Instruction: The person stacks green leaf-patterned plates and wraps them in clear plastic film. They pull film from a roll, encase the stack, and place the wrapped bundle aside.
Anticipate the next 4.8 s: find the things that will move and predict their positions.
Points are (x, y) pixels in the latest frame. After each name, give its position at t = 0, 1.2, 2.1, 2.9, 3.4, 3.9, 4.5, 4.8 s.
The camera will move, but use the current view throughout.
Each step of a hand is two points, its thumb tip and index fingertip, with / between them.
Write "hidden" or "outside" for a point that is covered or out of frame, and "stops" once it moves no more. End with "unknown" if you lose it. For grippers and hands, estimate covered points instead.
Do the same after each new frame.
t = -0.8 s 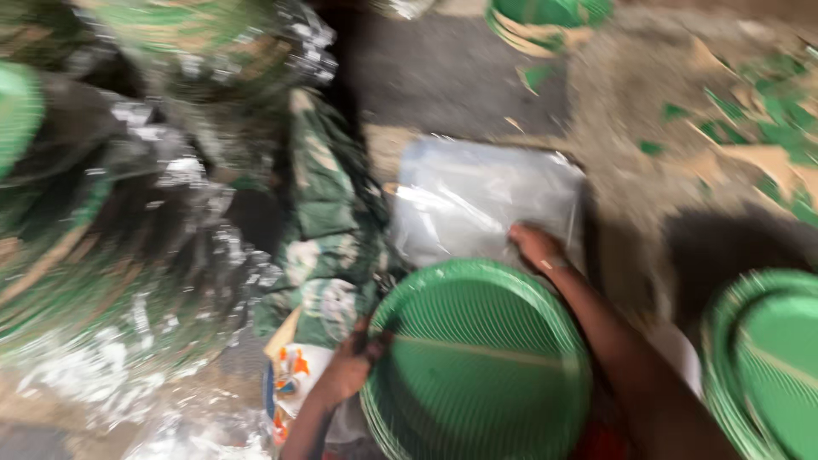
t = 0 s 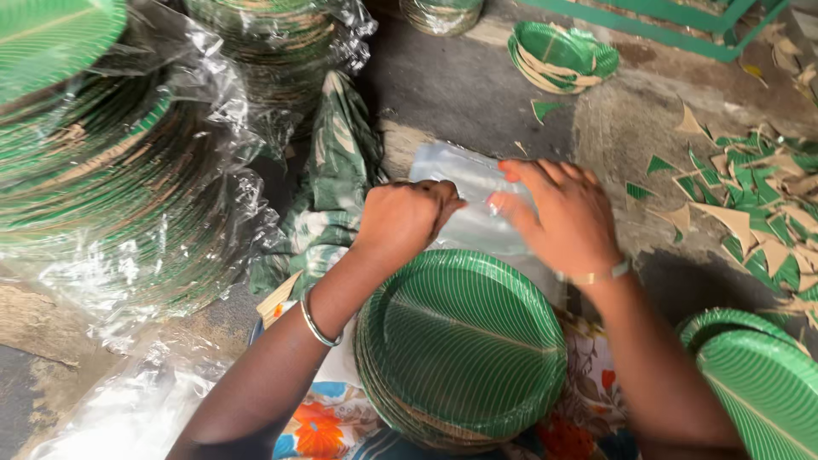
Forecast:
stack of green leaf-patterned plates: (463, 348) (463, 348) (463, 348) (463, 348) (463, 348) (463, 348) (458, 376) (375, 358)
clear plastic bag: (476, 220) (444, 232) (480, 239) (490, 197) (473, 206) (457, 170) (376, 260) (309, 226)
left hand: (460, 208)/(444, 206) (474, 254)/(493, 233) (438, 219)/(438, 215) (386, 225)/(372, 168) (372, 227)/(348, 213) (375, 172)/(358, 126) (328, 309)/(322, 289) (256, 248)/(255, 267)
right hand: (493, 212)/(499, 179) (498, 194)/(518, 156) (445, 265)/(448, 255) (499, 228)/(514, 195) (602, 224)/(575, 203) (538, 210)/(562, 170) (516, 291)/(502, 291) (477, 310)/(466, 312)

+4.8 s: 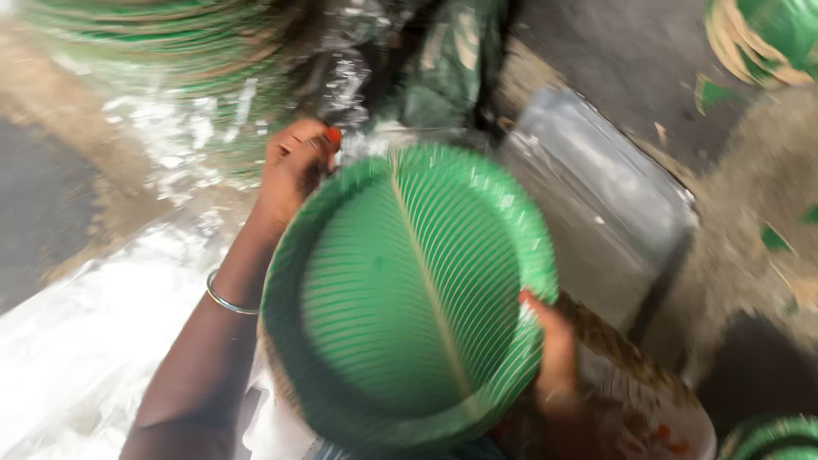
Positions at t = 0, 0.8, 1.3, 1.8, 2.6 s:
stack of green leaf-patterned plates: (412, 298) (421, 300) (429, 263) (456, 219) (576, 242)
clear plastic bag: (403, 143) (415, 208) (410, 183) (452, 196) (544, 227)
left hand: (338, 148)/(330, 168) (337, 211)/(320, 224) (345, 240)/(325, 244) (408, 311)/(387, 288) (349, 113)/(319, 153)
right hand: (537, 298)/(522, 293) (399, 443)/(412, 354) (388, 380)/(409, 304) (415, 290)/(437, 232) (760, 282)/(760, 263)

